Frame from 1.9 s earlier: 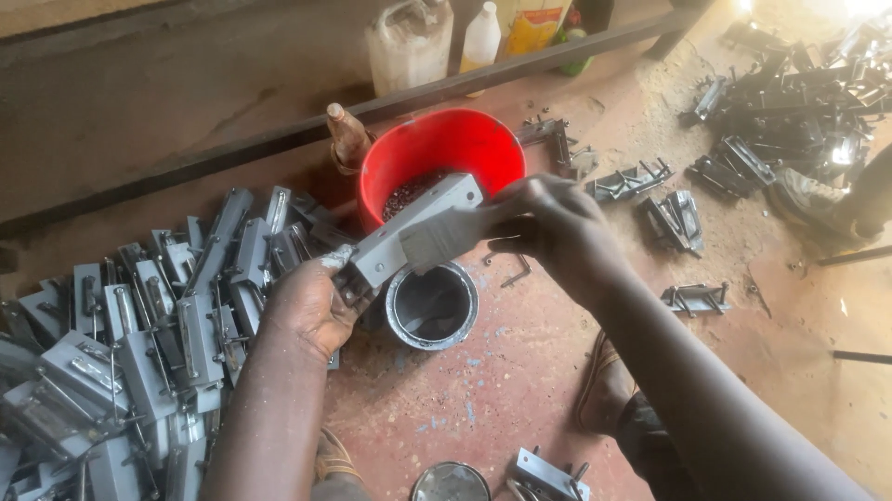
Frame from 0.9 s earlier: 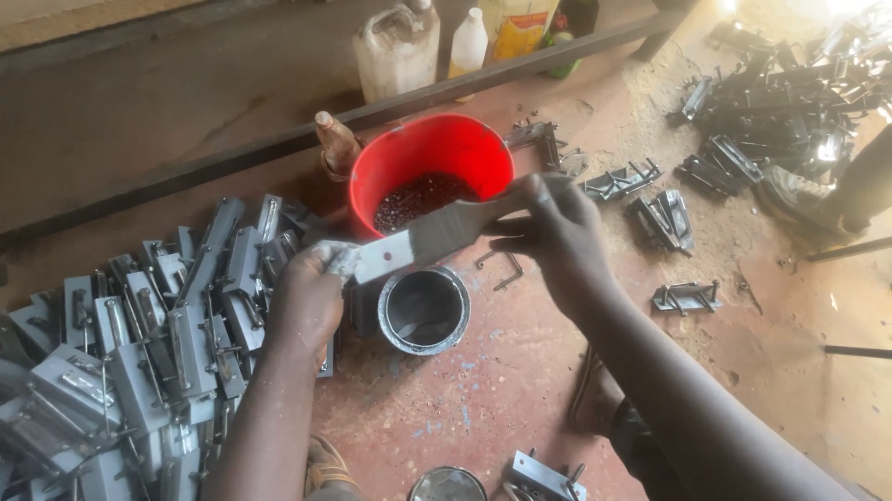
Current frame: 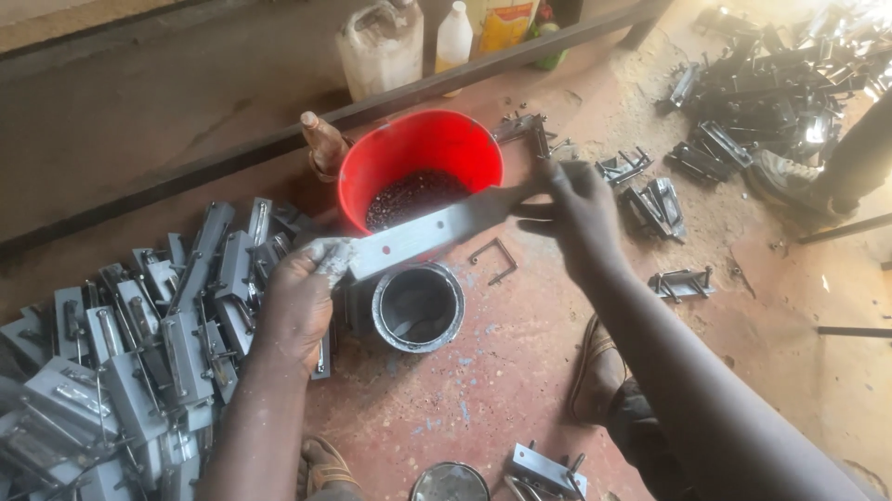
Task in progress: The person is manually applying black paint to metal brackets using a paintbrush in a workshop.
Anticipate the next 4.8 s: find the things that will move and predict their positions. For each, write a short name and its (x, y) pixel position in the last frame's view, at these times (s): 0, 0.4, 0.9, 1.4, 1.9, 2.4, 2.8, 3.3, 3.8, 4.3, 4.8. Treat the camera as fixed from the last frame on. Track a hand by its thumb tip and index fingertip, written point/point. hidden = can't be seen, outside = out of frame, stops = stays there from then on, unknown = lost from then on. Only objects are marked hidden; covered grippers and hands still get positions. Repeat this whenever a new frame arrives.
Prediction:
grey metal angle bracket with holes: (407, 241) (368, 316) (353, 291) (355, 268) (370, 240) (404, 237) (404, 241) (400, 235) (388, 237) (388, 238) (382, 244)
flat paintbrush: (502, 203) (498, 220) (487, 227) (489, 223) (502, 196) (468, 220) (468, 221) (481, 217) (500, 204) (492, 199) (457, 227)
left hand: (347, 250)/(355, 239) (341, 316)/(350, 316) (327, 295)/(335, 290) (306, 299)/(303, 284) (327, 272)/(328, 268) (350, 260)/(366, 259) (350, 262)/(363, 265) (351, 259)/(360, 260) (340, 257)/(350, 260) (344, 267)/(355, 265) (351, 269)/(361, 266)
right hand: (545, 160)/(539, 172) (529, 176)/(525, 191) (519, 184)/(511, 203) (529, 176)/(515, 196) (562, 153)/(549, 170) (493, 185)/(492, 195) (510, 178)/(498, 198) (530, 175)/(518, 193) (535, 169)/(525, 191) (515, 185)/(514, 179) (443, 237)/(437, 233)

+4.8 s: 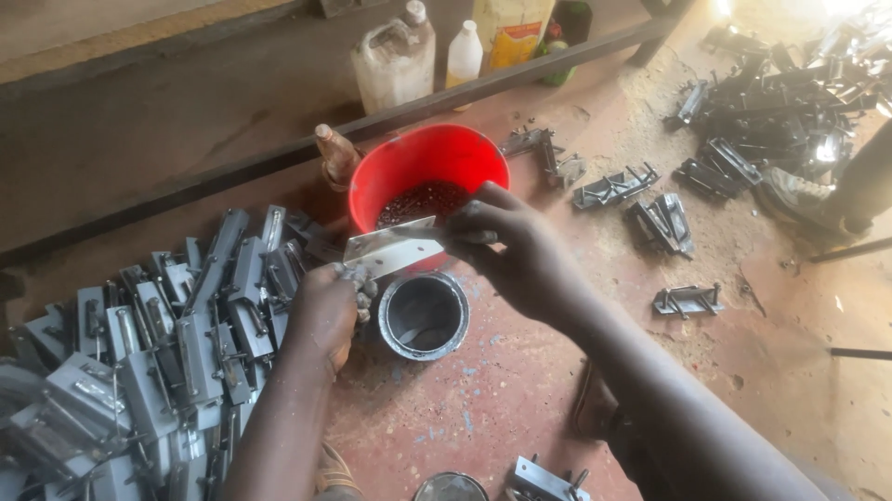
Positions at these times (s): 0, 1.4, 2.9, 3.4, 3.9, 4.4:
grey metal angle bracket with holes: (392, 249) (405, 223) (405, 225) (424, 234) (422, 224) (422, 243)
flat paintbrush: (463, 234) (472, 194) (527, 173) (509, 210) (486, 211) (431, 205)
left hand: (361, 273)/(371, 271) (373, 262)/(375, 264) (373, 259)/(369, 267) (384, 262)/(395, 266) (382, 256)/(391, 258) (397, 256)/(401, 269)
right hand: (449, 243)/(443, 239) (492, 207)/(486, 196) (567, 161)/(564, 158) (561, 166)/(559, 177) (539, 165)/(543, 173) (508, 174)/(497, 170)

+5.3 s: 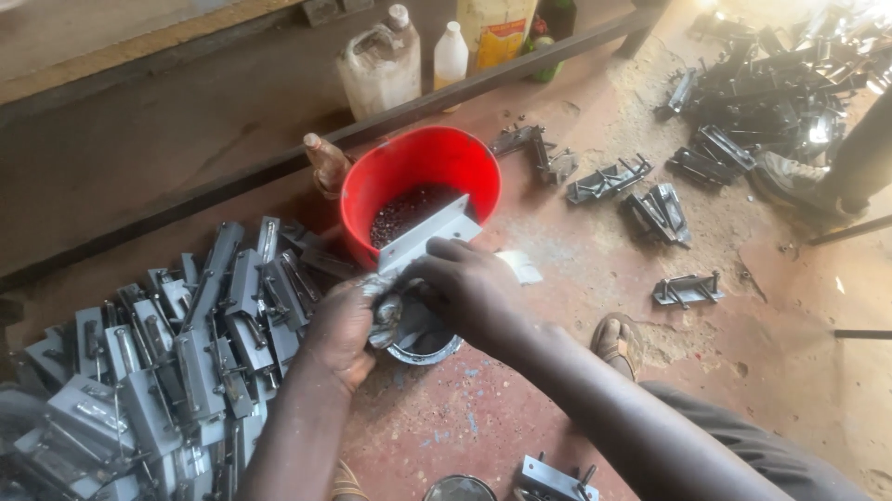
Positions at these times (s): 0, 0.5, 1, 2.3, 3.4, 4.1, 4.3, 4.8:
grey metal angle bracket with holes: (422, 239) (437, 321) (406, 303) (374, 245) (385, 247) (403, 268) (406, 276) (406, 263)
flat paintbrush: (513, 267) (513, 282) (514, 297) (468, 174) (527, 185) hidden hidden hidden
left hand: (400, 267)/(407, 284) (412, 298)/(410, 287) (372, 306)/(383, 293) (322, 277)/(320, 282) (331, 273)/(322, 277) (356, 286)/(357, 277) (351, 295)/(361, 289) (354, 283)/(357, 277)
right hand: (415, 289)/(406, 278) (436, 290)/(430, 293) (473, 215)/(465, 218) (518, 155)/(491, 173) (570, 164)/(551, 186) (518, 273)/(515, 274) (516, 265)/(514, 263) (521, 268)/(527, 259)

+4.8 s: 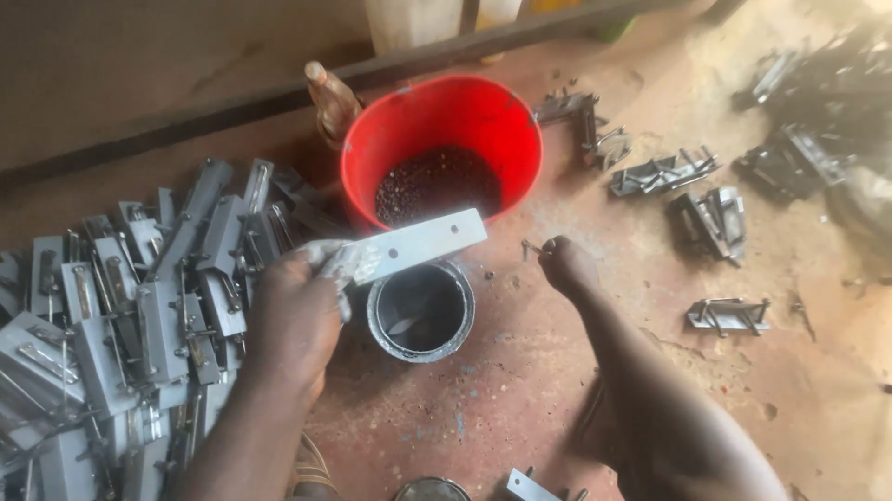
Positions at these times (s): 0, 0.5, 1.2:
grey metal angle bracket with holes: (415, 246) (397, 251) (453, 268)
flat paintbrush: hidden (651, 398) (614, 388)
dark square U-bolt: (535, 250) (617, 281) (519, 303)
left hand: (344, 265)/(351, 254) (325, 246)/(331, 229) (374, 252)/(377, 227)
right hand: (548, 256)/(556, 246) (641, 266)/(625, 274) (550, 269)/(541, 279)

